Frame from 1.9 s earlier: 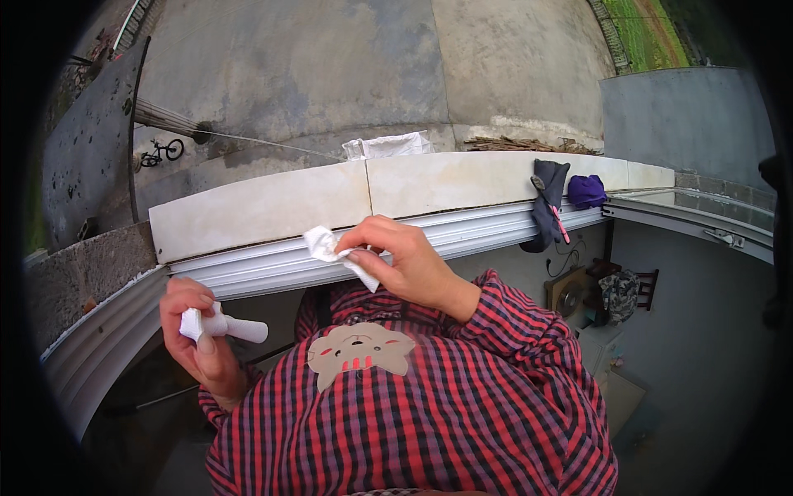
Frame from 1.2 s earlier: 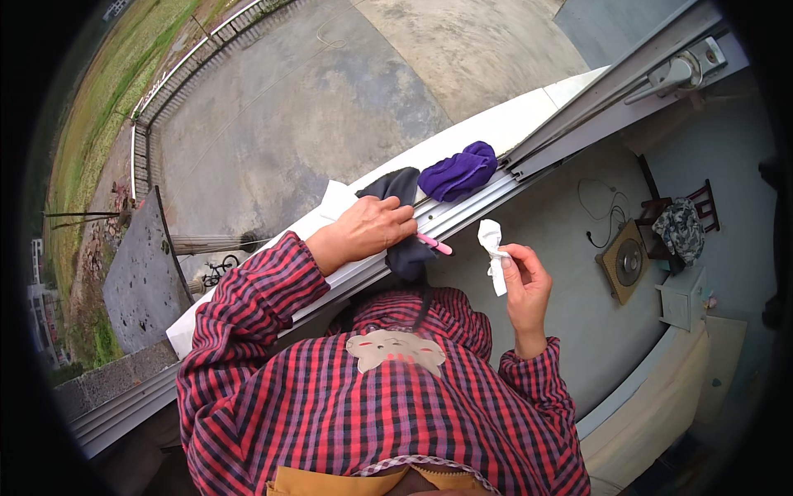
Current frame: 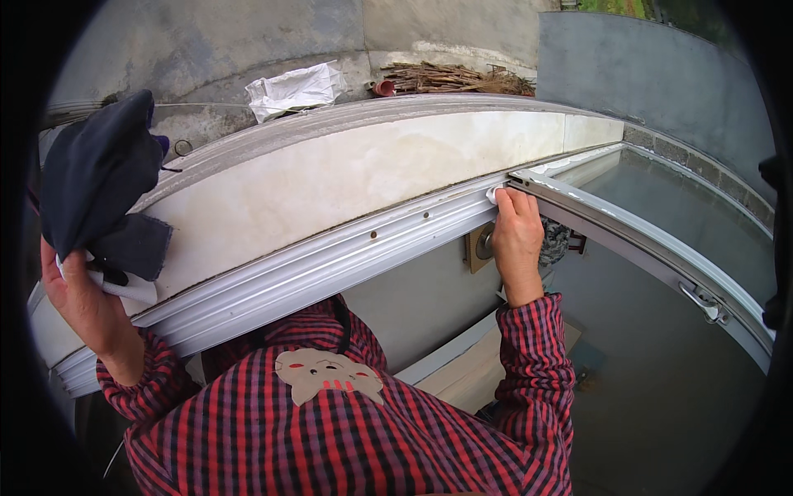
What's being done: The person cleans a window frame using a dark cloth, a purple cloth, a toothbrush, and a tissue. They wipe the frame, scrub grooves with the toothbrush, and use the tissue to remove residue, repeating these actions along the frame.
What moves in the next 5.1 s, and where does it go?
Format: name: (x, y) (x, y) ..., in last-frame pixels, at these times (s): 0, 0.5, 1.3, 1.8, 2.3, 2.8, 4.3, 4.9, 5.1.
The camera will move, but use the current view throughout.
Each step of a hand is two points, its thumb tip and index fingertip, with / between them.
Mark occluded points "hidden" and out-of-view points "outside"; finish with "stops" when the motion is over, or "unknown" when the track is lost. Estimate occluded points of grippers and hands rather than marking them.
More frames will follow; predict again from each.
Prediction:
bundle of dark cloth, purple cloth and pink toothbrush: (102, 184) (102, 205) (109, 215) (108, 225) (106, 227) (109, 213) (117, 206) (106, 194) (121, 185)
small crumpled white tissue: (493, 195) (496, 191) (506, 191) (493, 199) (449, 222) (404, 238) (486, 197) (483, 191) (408, 214)
folded white tissue: (121, 288) (128, 310) (127, 327) (126, 338) (118, 339) (128, 324) (132, 312) (124, 294) (138, 286)
left hand: (73, 245)/(65, 219) (68, 277)/(68, 259) (90, 320)/(67, 292) (100, 334)/(70, 309) (93, 330)/(67, 305) (92, 313)/(70, 285) (76, 278)/(68, 257) (74, 250)/(65, 223) (85, 241)/(75, 208)
right hand: (504, 209)/(499, 189) (504, 206)/(499, 190) (507, 203)/(509, 189) (499, 198)/(496, 193) (474, 225)/(460, 206) (427, 232)/(418, 224) (490, 198)/(494, 199) (495, 192)/(499, 192) (421, 217)/(426, 218)

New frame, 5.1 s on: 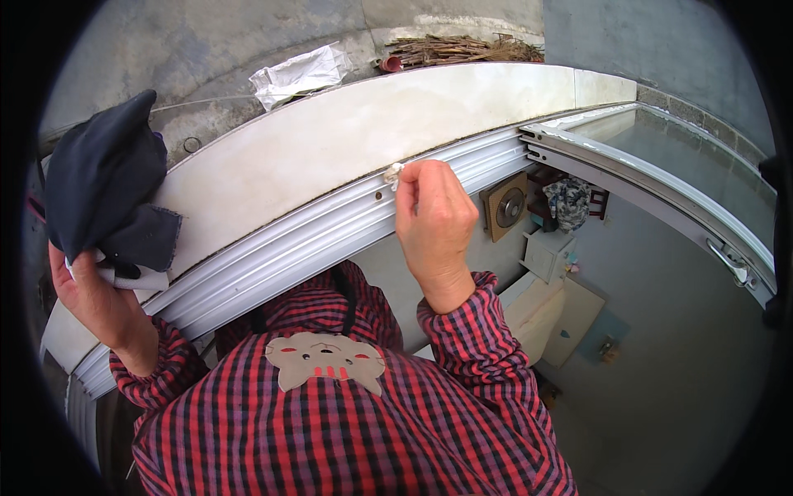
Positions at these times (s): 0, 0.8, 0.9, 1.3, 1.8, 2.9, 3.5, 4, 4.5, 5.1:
bundle of dark cloth, purple cloth and pink toothbrush: (107, 186) (100, 192) (101, 190) (118, 194) (127, 191) (126, 179) (123, 182) (118, 186) (121, 182) (121, 206)
small crumpled white tissue: (394, 175) (520, 134) (519, 135) (522, 137) (522, 137) (515, 131) (503, 132) (509, 135) (507, 136) (519, 160)
folded white tissue: (134, 279) (135, 286) (134, 285) (149, 288) (150, 285) (148, 270) (145, 269) (142, 275) (142, 271) (152, 301)
left hand: (81, 244)/(70, 216) (76, 251)/(76, 230) (75, 252)/(75, 230) (93, 255)/(77, 227) (101, 252)/(87, 222) (102, 230)/(86, 200) (99, 229)/(84, 200) (96, 237)/(81, 207) (98, 234)/(81, 204) (99, 268)/(82, 243)
right hand: (410, 178)/(413, 178) (524, 156)/(523, 139) (522, 159)/(521, 139) (523, 173)/(523, 142) (525, 183)/(526, 148) (511, 169)/(515, 134) (510, 168)/(505, 136) (517, 166)/(513, 136) (506, 146)/(513, 135) (528, 164)/(531, 159)

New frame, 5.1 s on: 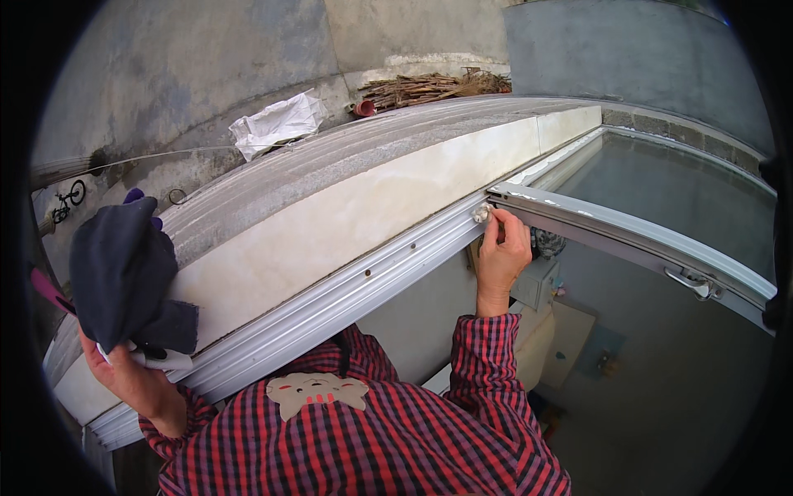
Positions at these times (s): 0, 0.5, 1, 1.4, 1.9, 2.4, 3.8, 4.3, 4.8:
bundle of dark cloth, purple cloth and pink toothbrush: (125, 273) (125, 270) (122, 260) (121, 249) (101, 273) (96, 281) (110, 252) (111, 251) (112, 260)
small crumpled white tissue: (482, 213) (487, 205) (416, 241) (445, 218) (367, 246) (458, 215) (481, 232) (473, 215) (392, 258)
folded white tissue: (161, 360) (158, 357) (151, 346) (150, 335) (147, 351) (144, 354) (153, 350) stops
left hand: (110, 329)/(91, 304) (109, 329)/(89, 301) (106, 314)/(87, 285) (104, 298)/(86, 268) (92, 323)/(73, 299) (85, 335)/(69, 311) (95, 308)/(78, 262) (91, 310)/(77, 268) (93, 316)/(79, 273)
right hand: (491, 216)/(493, 212) (484, 212)/(490, 206) (429, 246)/(434, 242) (447, 219)/(452, 215) (369, 253)/(369, 250) (463, 219)/(465, 214) (476, 237)/(478, 234) (477, 216)/(481, 212) (395, 257)/(400, 256)

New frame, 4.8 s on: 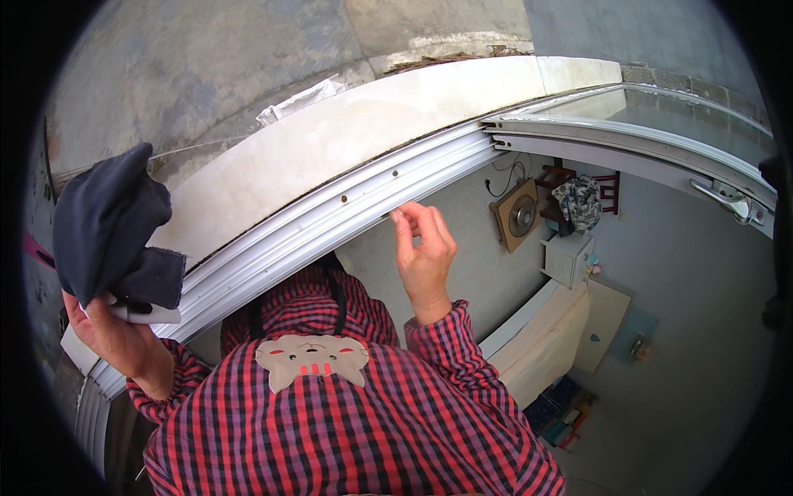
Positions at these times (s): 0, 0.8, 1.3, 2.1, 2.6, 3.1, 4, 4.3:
bundle of dark cloth, purple cloth and pink toothbrush: (111, 228) (110, 232) (109, 212) (111, 192) (119, 222) (103, 228) (98, 258) (93, 289)
small crumpled white tissue: (394, 215) (375, 218) (517, 146) (448, 171) (462, 162) (287, 254) (207, 322) (356, 197)
folded white tissue: (146, 314) (145, 318) (140, 309) (136, 298) (156, 319) (138, 318) (134, 334) (138, 345)
left hand: (92, 278)/(82, 242) (82, 278)/(76, 238) (77, 262)/(73, 212) (77, 258)/(70, 218) (101, 276)/(89, 213) (76, 300)/(66, 265) (76, 327)/(65, 288) (86, 348)/(74, 304)
right hand: (397, 213)/(402, 211) (384, 213)/(388, 213) (516, 150)/(516, 148) (458, 172)/(459, 170) (463, 163)/(464, 163) (263, 283)/(265, 279) (220, 333)/(212, 330) (359, 203)/(355, 197)

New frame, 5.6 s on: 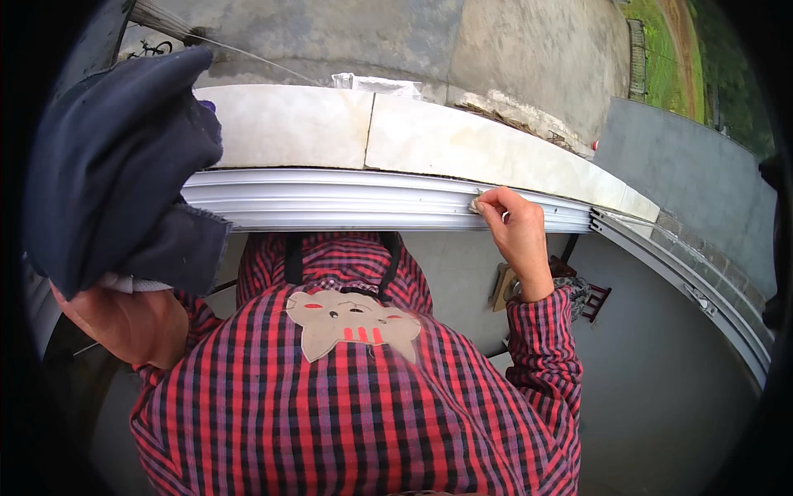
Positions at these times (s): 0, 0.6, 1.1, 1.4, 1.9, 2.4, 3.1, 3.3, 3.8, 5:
bundle of dark cloth, purple cloth and pink toothbrush: (121, 174) (98, 193) (101, 261) (168, 290) (214, 399) (243, 420) (290, 409) (316, 276) (369, 180) (502, 158)
small crumpled white tissue: (477, 203) (410, 198) (333, 194) (422, 141) (331, 108) (381, 110) hidden hidden hidden hidden
folded white tissue: (131, 284) (119, 294) (156, 346) (245, 347) (283, 403) (302, 421) (344, 422) (349, 332) (377, 271) (263, 254)
left hand: (75, 250)/(88, 163) (67, 275)/(72, 203) (82, 324)/(72, 244) (159, 380)/(124, 336) (230, 437)/(199, 428) (271, 463)/(242, 453) (309, 445)/(268, 426) (314, 312)/(286, 284) (387, 209)/(363, 181) (270, 242)/(234, 213)
right hand: (477, 203)/(480, 199) (226, 205)/(228, 201) (337, 185)/(323, 177) (430, 133)/(420, 130) (339, 92)/(333, 95) (392, 113)/(371, 102) (316, 319)/(251, 286) (420, 289)/(256, 171) (368, 160)/(355, 151) (549, 124)/(524, 123)

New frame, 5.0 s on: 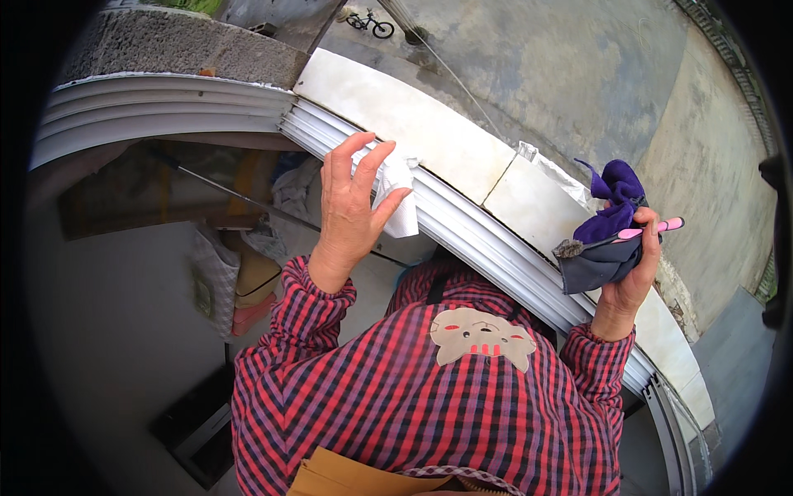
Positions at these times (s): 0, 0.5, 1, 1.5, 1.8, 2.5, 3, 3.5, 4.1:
bundle of dark cloth, purple cloth and pink toothbrush: (607, 236) (610, 236) (590, 225) (472, 146) (466, 157) (461, 170) stops
folded white tissue: (394, 188) (518, 250) (449, 177) (331, 121) (332, 123) (332, 117) (341, 119) (323, 138) (332, 149)
left hand: (403, 189)/(395, 145) (502, 265)/(510, 256) (436, 191)/(445, 183) (334, 141)/(338, 126) (333, 145)/(333, 121) (336, 140)/(331, 134) (342, 121)/(337, 101) (325, 143)/(320, 128) (326, 150)/(329, 139)
right hand: (655, 220)/(635, 212) (662, 232)/(646, 219) (648, 211)/(625, 202) (520, 94)/(501, 104) (504, 104)/(490, 116) (498, 126)/(484, 136) (502, 117)/(484, 129) (502, 121)/(486, 131) (493, 121)/(478, 129)

